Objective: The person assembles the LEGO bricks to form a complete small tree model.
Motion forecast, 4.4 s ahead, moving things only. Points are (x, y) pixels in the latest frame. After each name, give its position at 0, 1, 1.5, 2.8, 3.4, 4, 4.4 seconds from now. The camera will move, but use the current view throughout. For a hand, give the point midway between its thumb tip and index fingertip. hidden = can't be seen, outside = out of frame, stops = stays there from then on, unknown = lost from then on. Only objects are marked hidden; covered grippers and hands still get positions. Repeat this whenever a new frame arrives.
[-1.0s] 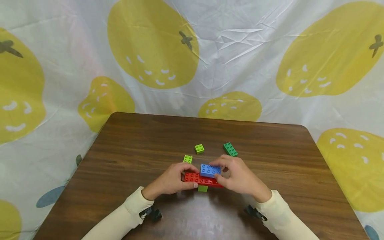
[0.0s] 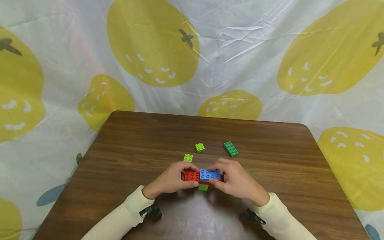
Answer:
left hand: (200, 175) (201, 175) (201, 175) (192, 156) stops

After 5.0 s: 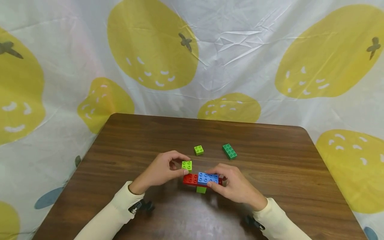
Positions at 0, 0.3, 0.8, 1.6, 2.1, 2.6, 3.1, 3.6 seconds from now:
lime green square LEGO brick: (187, 165) (188, 172) (193, 176) stops
left hand: (192, 164) (193, 170) (197, 174) stops
right hand: (208, 176) (208, 176) (207, 177) (207, 176) (208, 177) (207, 175) (212, 163) (219, 150)

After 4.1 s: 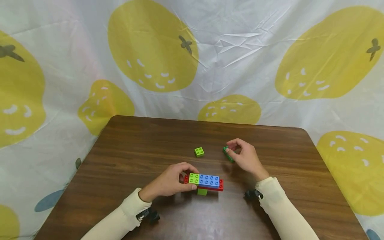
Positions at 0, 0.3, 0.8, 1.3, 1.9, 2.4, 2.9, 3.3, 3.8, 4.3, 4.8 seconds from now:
dark green rectangular LEGO brick: (229, 154) (229, 153) (230, 153) (230, 154) (227, 153) (222, 154) (215, 162) (209, 170) (206, 175) stops
right hand: (227, 145) (230, 146) (229, 150) (230, 152) (227, 151) (222, 153) (216, 161) (209, 168) (205, 173) stops

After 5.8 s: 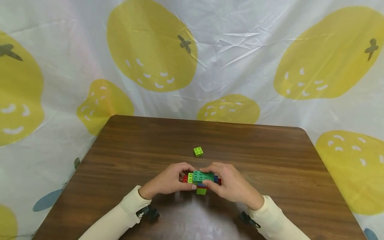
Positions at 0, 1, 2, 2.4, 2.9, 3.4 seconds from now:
left hand: (199, 177) (194, 169) (196, 149) stops

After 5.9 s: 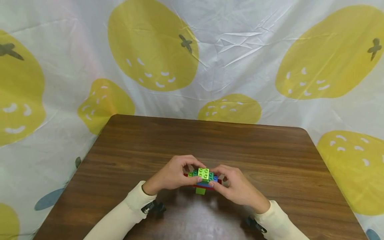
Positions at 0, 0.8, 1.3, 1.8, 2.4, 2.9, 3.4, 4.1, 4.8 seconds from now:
red LEGO tree base with lime trunk: (201, 187) (201, 187) (201, 187) (201, 186) (201, 187) (201, 186) (202, 184) (205, 181) (204, 171)
blue rectangular LEGO brick: (206, 185) (207, 184) (207, 184) (208, 184) (207, 184) (208, 183) (208, 177) (210, 172) (209, 162)
lime green square LEGO brick: (190, 175) (190, 176) (190, 176) (190, 177) (191, 179) (191, 178) (193, 175) (196, 171) (196, 161)
dark green rectangular LEGO brick: (204, 181) (210, 178) (210, 178) (203, 181) (203, 180) (203, 178) (204, 170) (206, 165) (205, 156)
lime green square LEGO brick: (203, 174) (204, 174) (203, 174) (203, 174) (203, 174) (204, 171) (204, 163) (206, 159) (205, 151)
left hand: (205, 171) (205, 172) (204, 172) (197, 172) (193, 175) (194, 173) (195, 168) (198, 168) (197, 160)
right hand: (210, 175) (209, 176) (209, 175) (211, 175) (215, 178) (215, 177) (215, 172) (215, 170) (214, 161)

